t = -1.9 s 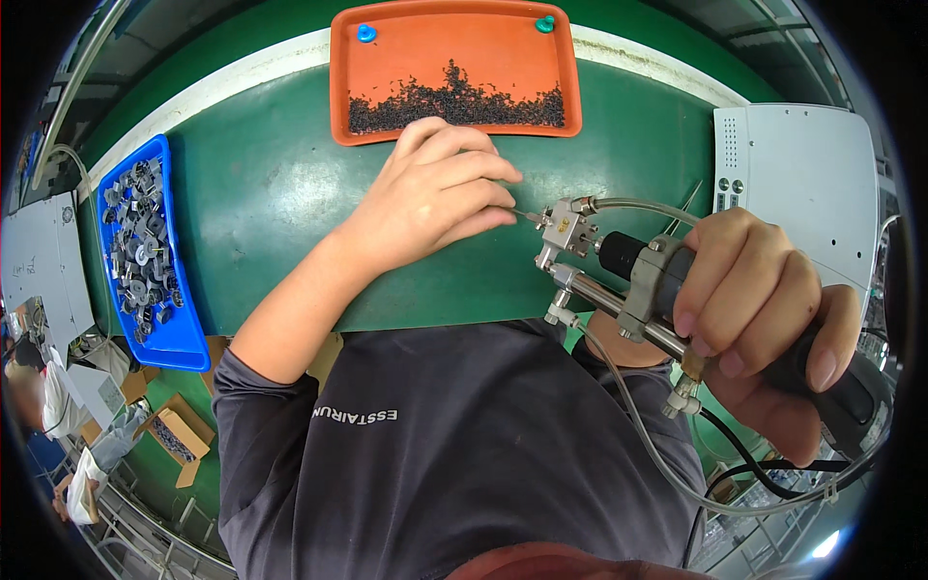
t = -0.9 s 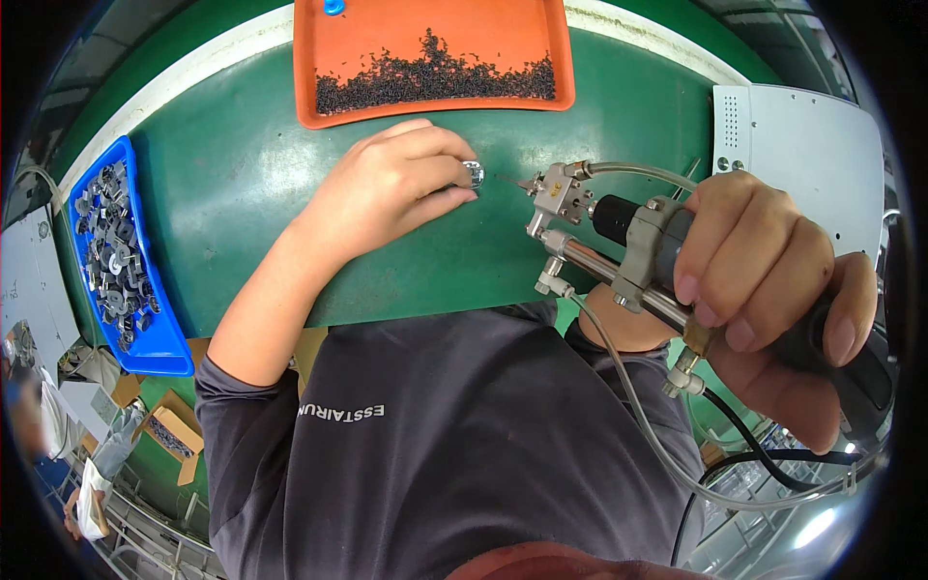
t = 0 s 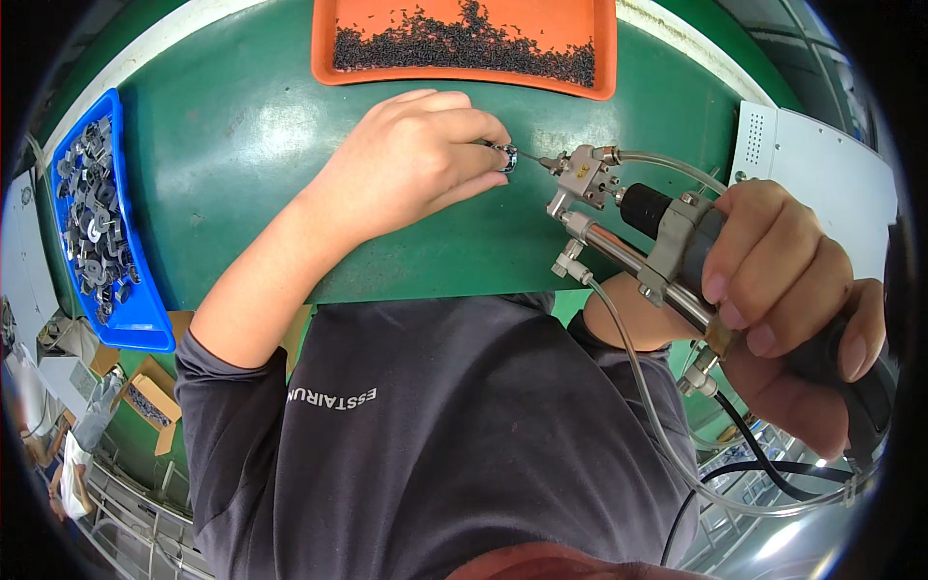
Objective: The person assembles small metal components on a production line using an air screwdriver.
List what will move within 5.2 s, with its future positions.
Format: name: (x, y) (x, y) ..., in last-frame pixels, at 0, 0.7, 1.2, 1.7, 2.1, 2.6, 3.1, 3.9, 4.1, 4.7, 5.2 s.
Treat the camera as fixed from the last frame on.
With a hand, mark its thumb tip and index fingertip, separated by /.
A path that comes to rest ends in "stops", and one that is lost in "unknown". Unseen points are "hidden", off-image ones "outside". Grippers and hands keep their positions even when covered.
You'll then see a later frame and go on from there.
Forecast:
air screwdriver: (689, 244) (686, 238) (703, 260) (742, 254) (682, 271) (668, 258) (737, 307) (754, 320) (771, 301) (756, 307) (721, 297)
small round metal component: (503, 158) (508, 156) (508, 159) (520, 162) (516, 164) (520, 158) (332, 106) hidden hidden hidden hidden
small round metal component: hidden hidden hidden hidden hidden hidden hidden hidden (85, 56) (461, 153) (510, 178)
left hand: (489, 177)/(489, 159) (493, 175)/(489, 158) (495, 184)/(494, 167) (495, 179)/(504, 166) (489, 181)/(501, 166) (497, 179)/(503, 163) (310, 137)/(306, 129) unknown
right hand: (774, 496)/(806, 405) (788, 479)/(831, 356) (845, 455)/(868, 370) (853, 444)/(878, 365) (777, 521)/(820, 445) (793, 504)/(819, 386) (805, 440)/(831, 370) (792, 445)/(820, 353) (778, 434)/(824, 343) (814, 479)/(864, 412) (795, 491)/(842, 407)

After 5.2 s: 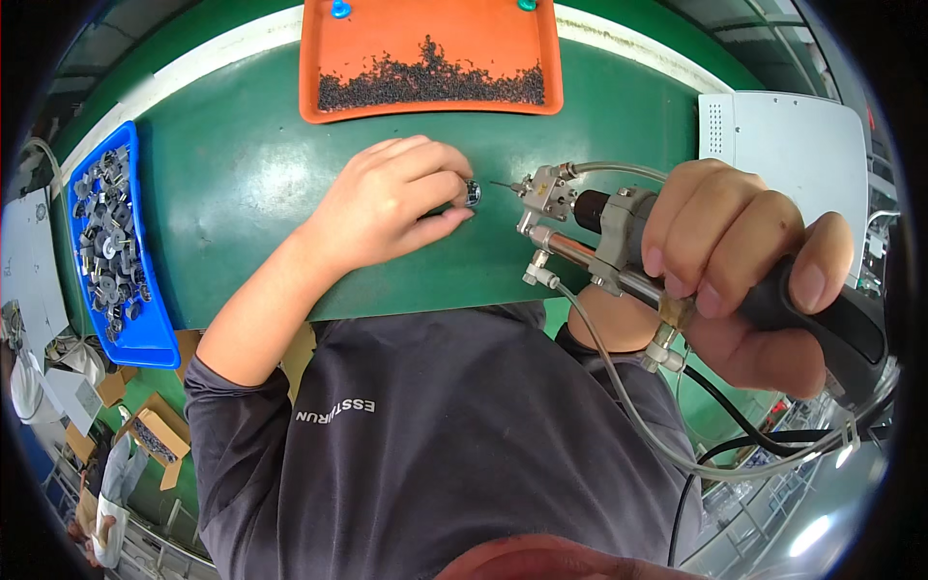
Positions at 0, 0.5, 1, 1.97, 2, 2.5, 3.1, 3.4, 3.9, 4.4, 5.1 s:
air screwdriver: (635, 229) (594, 216) (583, 204) (642, 223) (631, 224) (583, 226) (574, 269) (669, 244) (670, 237) (686, 217) (623, 211)
small round metal component: (470, 193) (469, 186) (469, 184) (477, 182) (475, 184) (477, 184) (478, 189) (174, 156) hidden hidden hidden
small round metal component: hidden hidden hidden hidden hidden hidden hidden hidden (110, 75) (142, 44) (484, 181)
left hand: (456, 218)/(449, 195) (457, 206)/(456, 191) (460, 203)/(456, 191) (459, 200)/(463, 186) (458, 201)/(463, 187) (459, 202)/(462, 187) (463, 207)/(464, 195) (175, 176)/(168, 170) (109, 93)/(107, 76) (148, 41)/(145, 40) (470, 198)/(474, 184)
right hand: (795, 424)/(808, 293) (776, 430)/(789, 286) (768, 441)/(758, 283) (834, 380)/(831, 264) (823, 393)/(821, 278) (782, 421)/(776, 291) (733, 428)/(766, 319) (799, 392)/(822, 299) (772, 375)/(794, 271) (788, 356)/(812, 258) (800, 402)/(810, 263)

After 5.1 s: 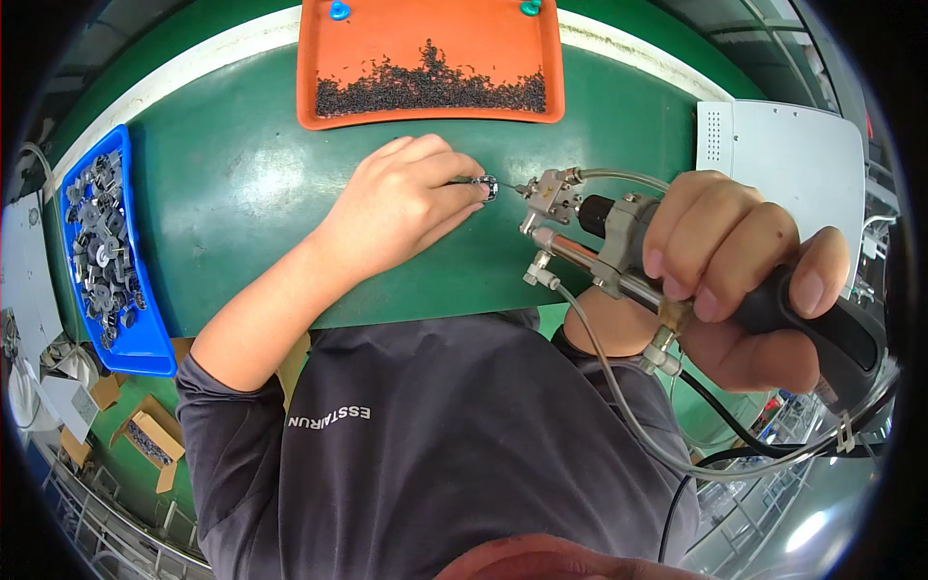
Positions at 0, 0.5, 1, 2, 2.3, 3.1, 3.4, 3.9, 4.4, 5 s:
air screwdriver: (635, 235) (611, 222) (693, 245) (598, 244) (572, 258) (681, 256) (691, 260) (706, 266) (671, 230) (626, 208)
small round metal component: hidden hidden hidden hidden hidden hidden hidden outside (481, 173) (481, 180)
left hand: (471, 205)/(476, 191) (473, 201)/(476, 186) (468, 204)/(472, 190) (464, 201)/(472, 185) (464, 203)/(468, 188) (81, 165)/(76, 163) (126, 45)/(132, 30) (181, 2)/outside (461, 194)/(467, 180) (463, 201)/(470, 182)
right hand: (793, 419)/(812, 298) (783, 408)/(773, 282) (844, 386)/(866, 307) (769, 435)/(784, 319) (627, 426)/(706, 310) (776, 418)/(818, 327) (768, 411)/(809, 305) (788, 396)/(822, 294) (811, 356)/(845, 289) (796, 357)/(810, 264)

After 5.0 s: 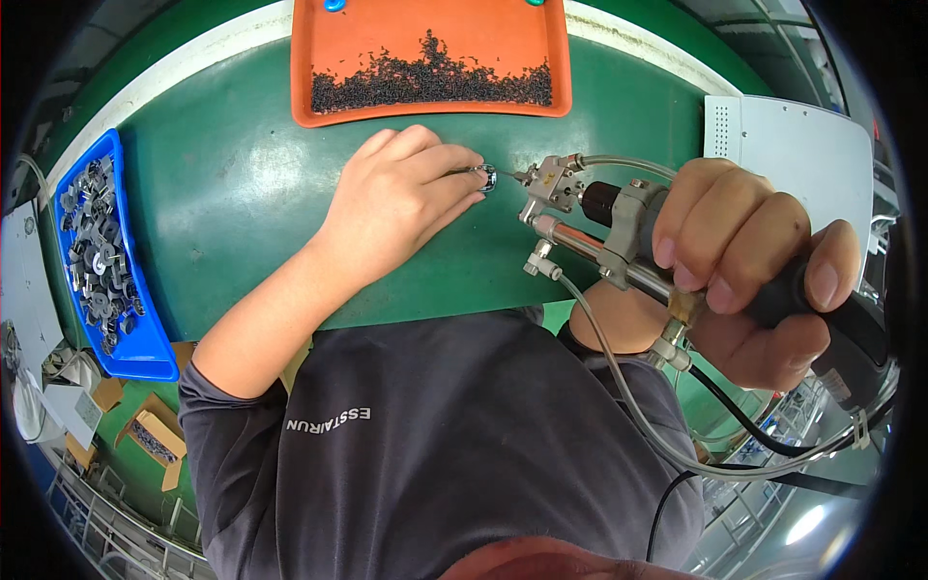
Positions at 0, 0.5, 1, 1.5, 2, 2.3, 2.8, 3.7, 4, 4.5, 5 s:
air screwdriver: (641, 220) (613, 216) (685, 232) (647, 276) (684, 235) (704, 243) (707, 244) (650, 273) (645, 271) (624, 248) (617, 252)
left hand: (466, 200)/(473, 180) (473, 200)/(476, 183) (463, 198)/(472, 180) (483, 223)/(489, 194) (444, 162)/(451, 128) (465, 203)/(478, 180) (463, 202)/(473, 186) (470, 206)/(473, 194) (463, 209)/(466, 189) (461, 200)/(465, 183) (464, 201)/(469, 184)
right hand: (803, 378)/(826, 293) (797, 318)/(782, 230) (848, 391)/(865, 303) (790, 476)/(824, 390) (824, 420)/(845, 317) (830, 426)/(852, 330) (833, 437)/(856, 344) (759, 497)/(802, 394) (756, 484)/(808, 388) (759, 475)/(809, 382) (733, 496)/(780, 399)

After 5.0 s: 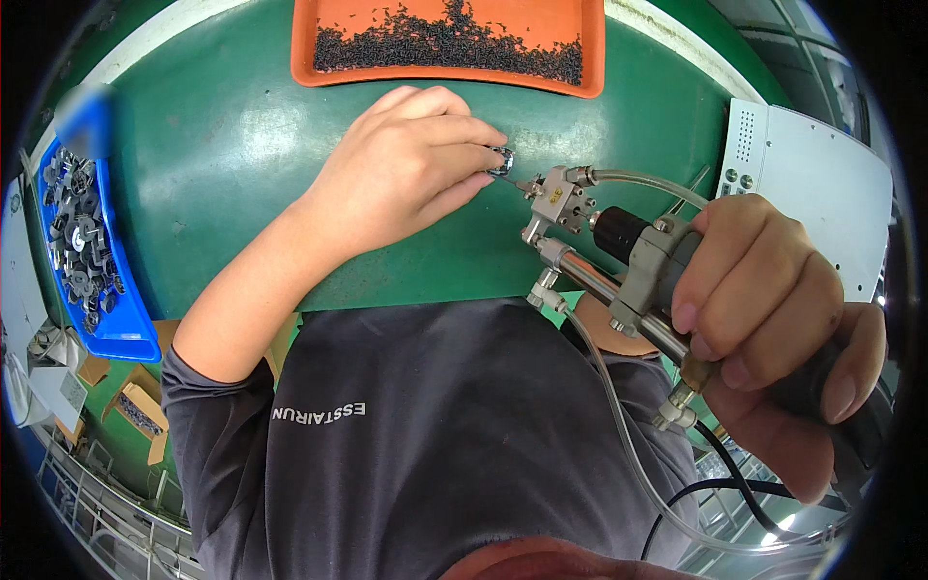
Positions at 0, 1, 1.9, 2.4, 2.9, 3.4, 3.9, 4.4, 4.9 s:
air screwdriver: (664, 261) (751, 332) (748, 264) (731, 255) (765, 283) (757, 257) (707, 237) (698, 227) (685, 210)
small round metal component: (500, 161) (393, 114) hidden hidden hidden hidden hidden hidden hidden
small round metal component: hidden hidden (132, 3) (493, 149) (499, 156) (500, 153) (506, 158) stops
left hand: (478, 179)/(485, 160) (339, 143)/(331, 145) outside (501, 197)/(505, 162) (461, 72)/(463, 52) (477, 176)/(488, 158) (480, 178)/(491, 158) (480, 178)/(494, 158) (486, 173)/(492, 159)
right hand: (745, 523)/(815, 445) (802, 474)/(853, 407) (814, 460)/(867, 369) (830, 459)/(880, 369) (822, 482)/(870, 404) (845, 444)/(885, 360) (833, 454)/(875, 352) (835, 435)/(854, 312) (845, 437)/(851, 309)

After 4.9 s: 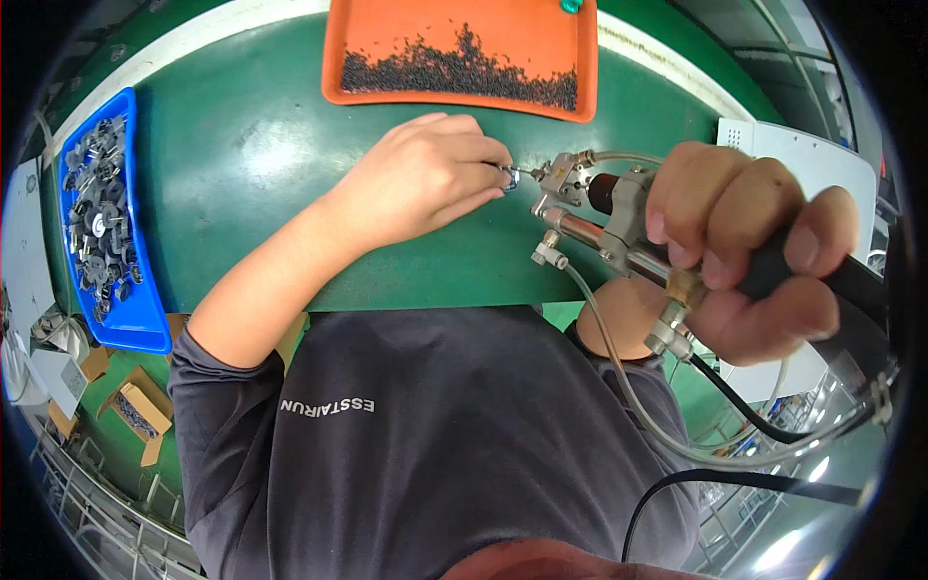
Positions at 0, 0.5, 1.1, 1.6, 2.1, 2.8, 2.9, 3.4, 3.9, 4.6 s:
air screwdriver: (644, 209) (702, 236) (650, 245) (618, 242) (720, 272) (694, 232) (707, 245) (669, 227) (655, 232) (683, 287)
small round metal component: hidden hidden hidden hidden hidden (398, 73) (489, 156) (506, 179) stops
left hand: (488, 190)/(494, 178) (483, 191)/(492, 175) (485, 192)/(493, 175) (484, 198)/(488, 183) (89, 168)/(80, 173) (372, 58)/(376, 44) (460, 160)/(471, 150) (487, 197)/(495, 180) stops
right hand: (818, 397)/(800, 275) (844, 402)/(856, 310) (781, 450)/(806, 348) (742, 394)/(763, 280) (795, 421)/(836, 328) (821, 422)/(852, 320) (823, 423)/(849, 323) (790, 427)/(792, 273) (745, 531)/(776, 446) (769, 504)/(807, 423)

